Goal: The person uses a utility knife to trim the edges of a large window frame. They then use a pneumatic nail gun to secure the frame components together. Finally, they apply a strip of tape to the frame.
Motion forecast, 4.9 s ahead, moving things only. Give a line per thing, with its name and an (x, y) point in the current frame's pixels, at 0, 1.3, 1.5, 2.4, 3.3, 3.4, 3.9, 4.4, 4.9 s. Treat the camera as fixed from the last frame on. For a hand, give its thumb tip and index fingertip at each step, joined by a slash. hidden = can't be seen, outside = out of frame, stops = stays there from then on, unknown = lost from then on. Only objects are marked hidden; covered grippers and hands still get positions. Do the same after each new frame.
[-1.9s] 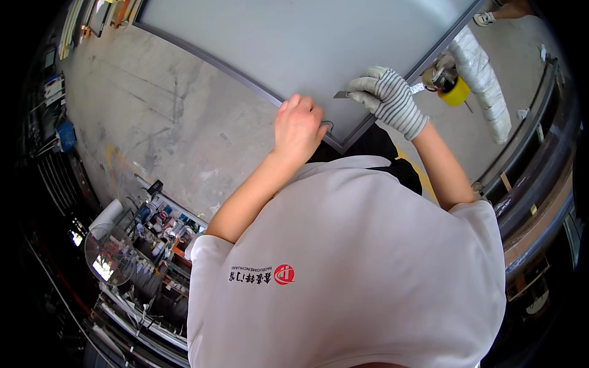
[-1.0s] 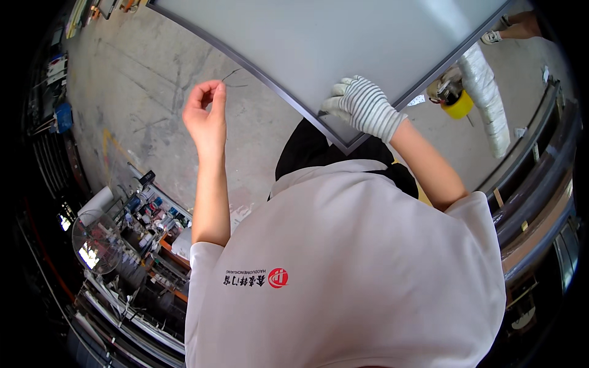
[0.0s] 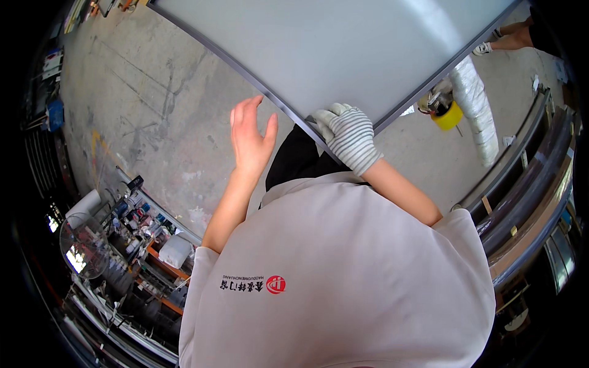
utility knife with green cord: (312, 120) (310, 115) (326, 131) (333, 117) (324, 113) (329, 122) (318, 120) (321, 116) (320, 122)
left hand: (272, 116)/(261, 98) (273, 144)/(278, 141) (269, 143)/(275, 141) (335, 169)/(341, 166) (294, 148)/(296, 143) (296, 143)/(296, 137) (286, 115)/(286, 110) (278, 130)/(279, 126) (281, 131)/(283, 128)
right hand: (323, 123)/(320, 119) (328, 116)/(316, 110) (340, 128)/(327, 127) (344, 116)/(335, 112) (331, 115)/(330, 114) (338, 115)/(336, 115) (325, 119)/(325, 113) (328, 119)/(332, 113) (328, 124)/(332, 120)

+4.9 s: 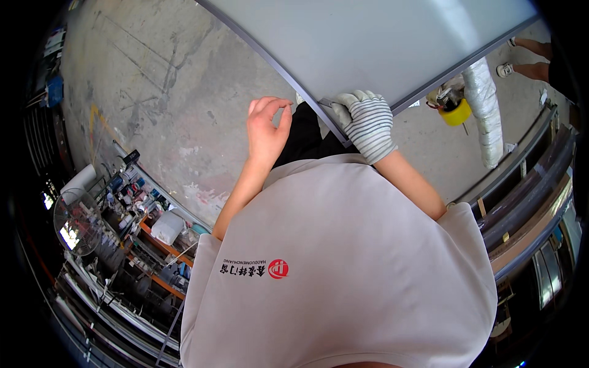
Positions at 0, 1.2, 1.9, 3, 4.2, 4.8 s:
utility knife with green cord: (329, 103) (370, 107) (351, 131) (345, 123) (362, 125) (384, 114)
left hand: (287, 109)/(290, 105) (325, 103)/(318, 103) (292, 108)/(293, 100) (296, 113)/(296, 108) (331, 142)/(320, 143) (304, 119)/(300, 117)
right hand: (337, 106)/(341, 102) (379, 114)/(381, 109) (359, 124)/(357, 122) (350, 118)/(355, 113) (373, 122)/(370, 118) (394, 117)/(391, 110)

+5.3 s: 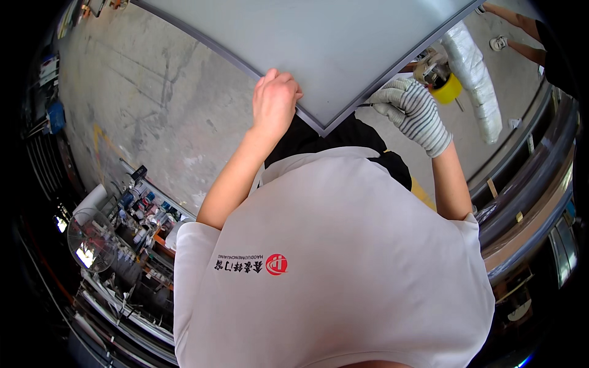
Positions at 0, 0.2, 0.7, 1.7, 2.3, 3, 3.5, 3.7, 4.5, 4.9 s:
utility knife with green cord: (367, 105) (371, 110) (369, 117) (416, 81) (401, 80) (294, 74) (179, 8) (158, 4) (151, 1) outside
left hand: (298, 93)/(295, 93) (319, 103)/(317, 100) (304, 93)/(304, 89) (368, 130)/(364, 127) (323, 106)/(316, 100) (189, 103)/(189, 102) (146, 71)/(148, 70) (135, 58)/(137, 58) outside (140, 11)/(144, 1)
right hand: (379, 108)/(377, 100) (383, 114)/(381, 106) (380, 120)/(379, 114) (428, 89)/(427, 80) (413, 86)/(412, 79) (299, 77)/(301, 71) (182, 5)/(185, 2) (162, 3)/outside (153, 1)/outside outside

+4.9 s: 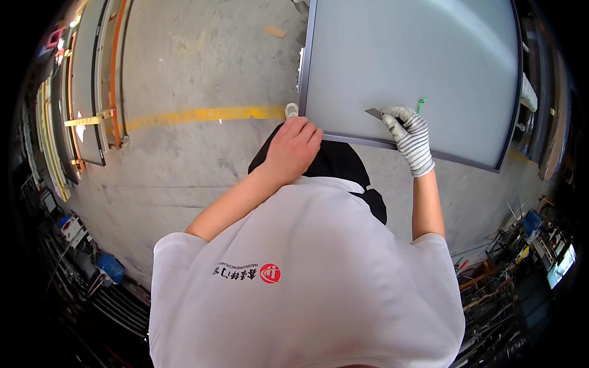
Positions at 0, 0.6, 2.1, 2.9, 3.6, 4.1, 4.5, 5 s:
utility knife with green cord: (377, 114) (366, 129) outside outside outside hidden outside outside
left hand: (314, 144)/(321, 131) (263, 105)/(263, 95) (163, 43)/(167, 39) outside unknown
right hand: (386, 116)/(383, 112) (374, 128)/(370, 124) outside outside outside unknown

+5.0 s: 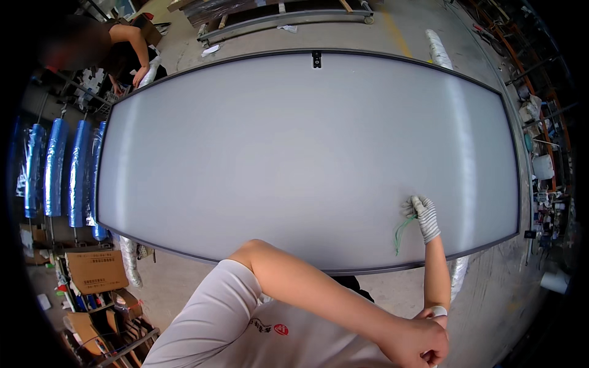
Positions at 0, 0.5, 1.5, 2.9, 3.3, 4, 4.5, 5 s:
utility knife with green cord: (413, 204) (410, 94) (333, 55) (333, 56) (332, 56) (330, 57) (336, 55) (335, 54)
left hand: outside/(422, 367) (324, 172)/(325, 161) (285, 174)/(275, 148) unknown
right hand: (413, 195)/(409, 200) (409, 97)/(409, 96) (338, 59)/(339, 56) (339, 58)/(338, 54) (338, 59)/(336, 56) (338, 61)/(335, 57) (343, 59)/(341, 56) (336, 56)/(340, 55)

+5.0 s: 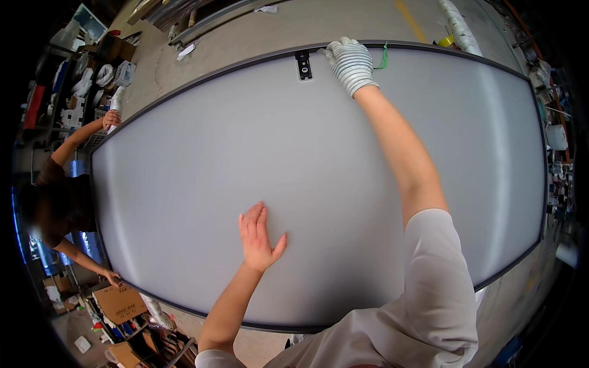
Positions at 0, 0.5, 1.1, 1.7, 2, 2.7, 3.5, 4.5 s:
utility knife with green cord: (326, 49) (381, 53) (332, 71) (315, 75) (328, 89) (440, 241) (304, 316) (197, 296)
left hand: (285, 235)/(265, 209) (285, 235)/(265, 208) (283, 231)/(267, 206) (281, 229)/(265, 206) (283, 227)/(268, 205) (269, 224)/(248, 204) (285, 338)/(270, 330) (223, 333)/(211, 328)
right hand: (328, 51)/(334, 49) (381, 53)/(387, 50) (338, 50)/(331, 54) (318, 55)/(309, 61) (330, 70)/(320, 72) (440, 245)/(437, 235) (310, 315)/(304, 312) (198, 297)/(200, 292)

